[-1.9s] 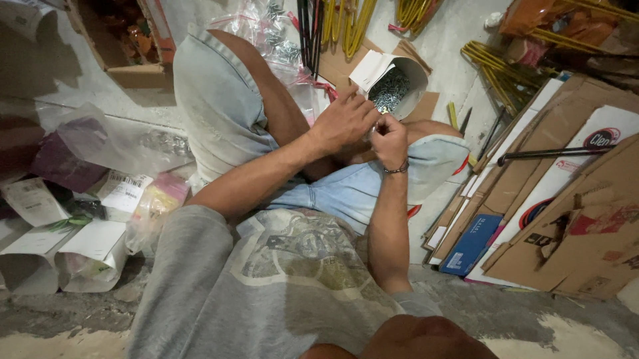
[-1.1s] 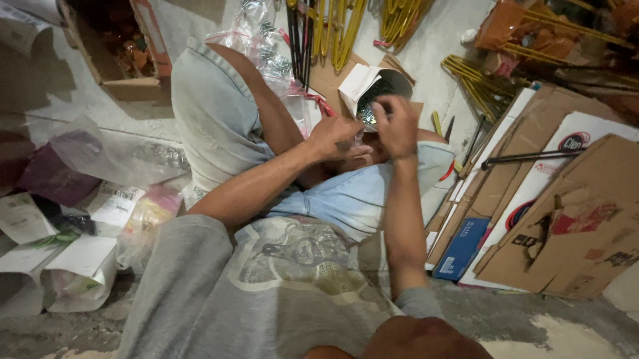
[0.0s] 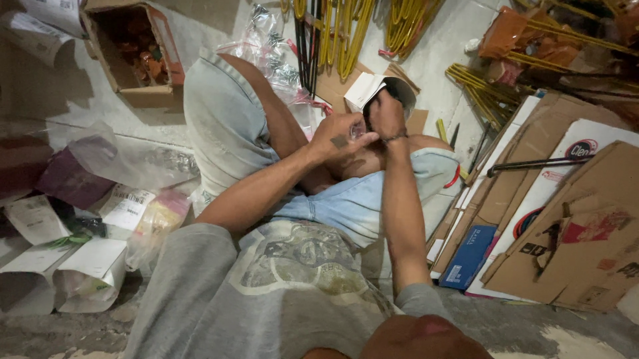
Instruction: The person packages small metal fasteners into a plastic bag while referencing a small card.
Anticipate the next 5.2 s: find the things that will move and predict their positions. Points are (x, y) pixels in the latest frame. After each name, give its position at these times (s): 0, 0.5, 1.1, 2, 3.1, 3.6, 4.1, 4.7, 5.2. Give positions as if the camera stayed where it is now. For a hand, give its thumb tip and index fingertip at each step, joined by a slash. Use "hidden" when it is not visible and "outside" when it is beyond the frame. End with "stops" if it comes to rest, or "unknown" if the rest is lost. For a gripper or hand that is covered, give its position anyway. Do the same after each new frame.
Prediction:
handful of small silver screws: hidden (387, 120) (396, 125) (392, 120) (392, 122) (392, 121) (392, 121) (390, 127) (382, 135)
left hand: (376, 136)/(361, 131) (374, 129)/(362, 129) (374, 129)/(362, 129) (373, 125)/(359, 128) (373, 126)/(359, 129) (372, 127)/(360, 130) (372, 127)/(359, 130) (376, 137)/(362, 135) (374, 147)/(368, 142)
right hand: (377, 102)/(376, 98) (396, 100)/(387, 107) (409, 104)/(396, 112) (395, 123)/(396, 103) (402, 122)/(395, 103) (411, 118)/(395, 101) (415, 117)/(395, 101) (399, 117)/(389, 110) (380, 139)/(373, 134)

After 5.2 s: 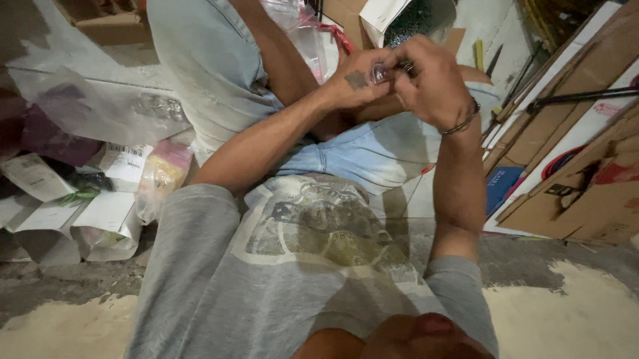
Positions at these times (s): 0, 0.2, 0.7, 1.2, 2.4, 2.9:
small clear plastic bag: (378, 74) (376, 75) (376, 77) (375, 77) (405, 77) (401, 76)
left hand: (394, 82)/(387, 76) (394, 88)/(393, 81) (398, 92)/(394, 84) (390, 80)/(382, 68) (400, 69)/(395, 73) (399, 78)/(395, 73)
right hand: (403, 73)/(395, 66) (396, 75)/(383, 74) (393, 76)/(378, 80) (365, 88)/(369, 74) (419, 75)/(417, 76) (408, 77)/(411, 80)

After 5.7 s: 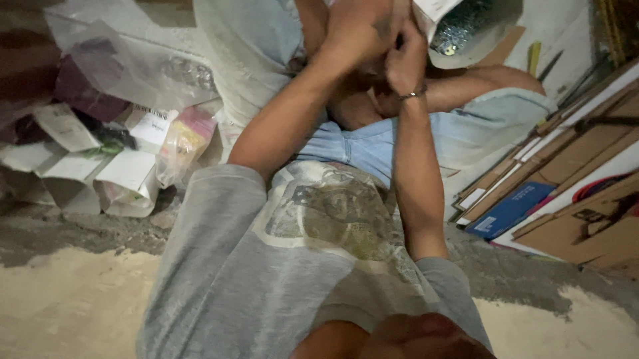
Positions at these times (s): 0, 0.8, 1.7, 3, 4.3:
small clear plastic bag: hidden (415, 69) (424, 69) (444, 35) (435, 39)
left hand: (397, 14)/(385, 16) (449, 29)/(429, 25) (437, 38)/(429, 37) (430, 23)/(423, 28) (424, 25)/(417, 27)
right hand: (390, 38)/(386, 25) (443, 44)/(434, 46) (442, 51)/(441, 54) (450, 45)/(455, 39) (443, 43)/(448, 38)

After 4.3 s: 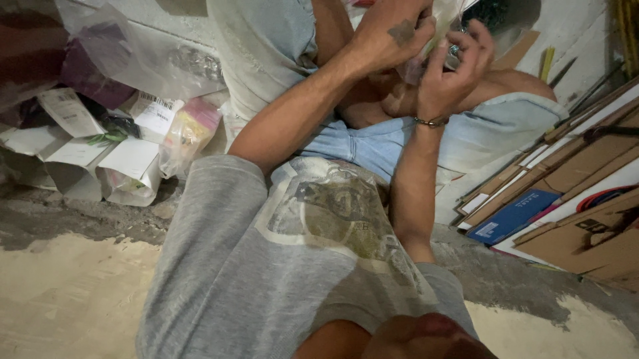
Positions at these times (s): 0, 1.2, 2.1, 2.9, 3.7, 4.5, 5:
small clear plastic bag: (437, 35) (447, 34) (442, 47) (446, 38) (452, 47) (442, 72) (434, 62)
left hand: (427, 20)/(420, 22) (415, 14)/(404, 10) (448, 24)/(435, 30) (449, 15)/outside (438, 52)/(448, 33) (431, 87)/(445, 73) (446, 84)/(442, 56)
right hand: (445, 40)/(451, 35) (467, 48)/(468, 45) (454, 56)/(453, 53) (455, 53)/(451, 63) (456, 46)/(445, 68) (440, 74)/(445, 53) (452, 20)/(471, 3)

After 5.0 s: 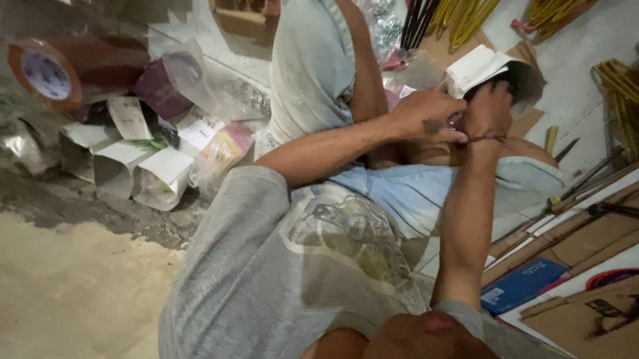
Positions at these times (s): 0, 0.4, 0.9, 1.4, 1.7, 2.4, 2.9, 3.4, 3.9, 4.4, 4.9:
small clear plastic bag: (454, 121) (453, 110) (452, 103) (453, 105) (453, 104) (451, 101) (450, 103) stops
handful of small silver screws: hidden hidden (499, 93) (500, 98) (500, 102) (501, 109) (495, 106) stops
left hand: (464, 140)/(462, 116) (469, 129)/(452, 112) (474, 117)/(455, 105) (475, 116)/(457, 105) (473, 117)/(455, 106) (472, 113)/(455, 104) stops
right hand: (471, 92)/(489, 81) (472, 90)/(476, 93) (495, 87)/(498, 80) (522, 87)/(505, 88) (500, 97)/(505, 91) (513, 109)/(513, 91) (498, 115)/(509, 90) (486, 117)/(509, 91) (491, 115)/(508, 89) (518, 113)/(508, 93) (516, 113)/(507, 92)

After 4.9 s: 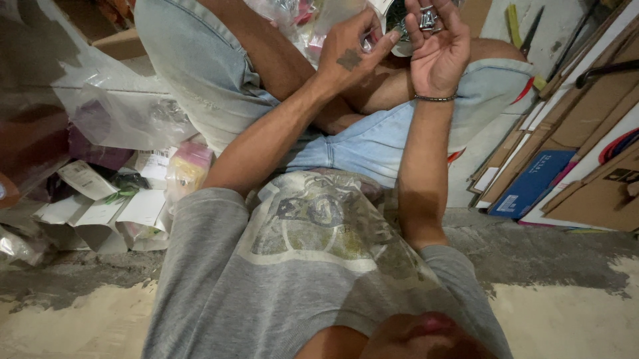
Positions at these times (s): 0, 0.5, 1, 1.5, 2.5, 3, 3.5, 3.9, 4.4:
small clear plastic bag: (367, 42) (368, 43) (368, 42) (351, 25) stops
left hand: (396, 36)/(375, 41) (395, 36)/(375, 41) (395, 36)/(374, 43) (377, 10)/(363, 28) (379, 10)/(365, 23) (380, 12)/(365, 25) stops
right hand: (453, 15)/outside (454, 15)/outside (464, 10)/(442, 18) (410, 0)/(424, 6) (393, 8)/(400, 13) outside outside/(417, 0) (392, 11)/(396, 14) outside/(413, 1)

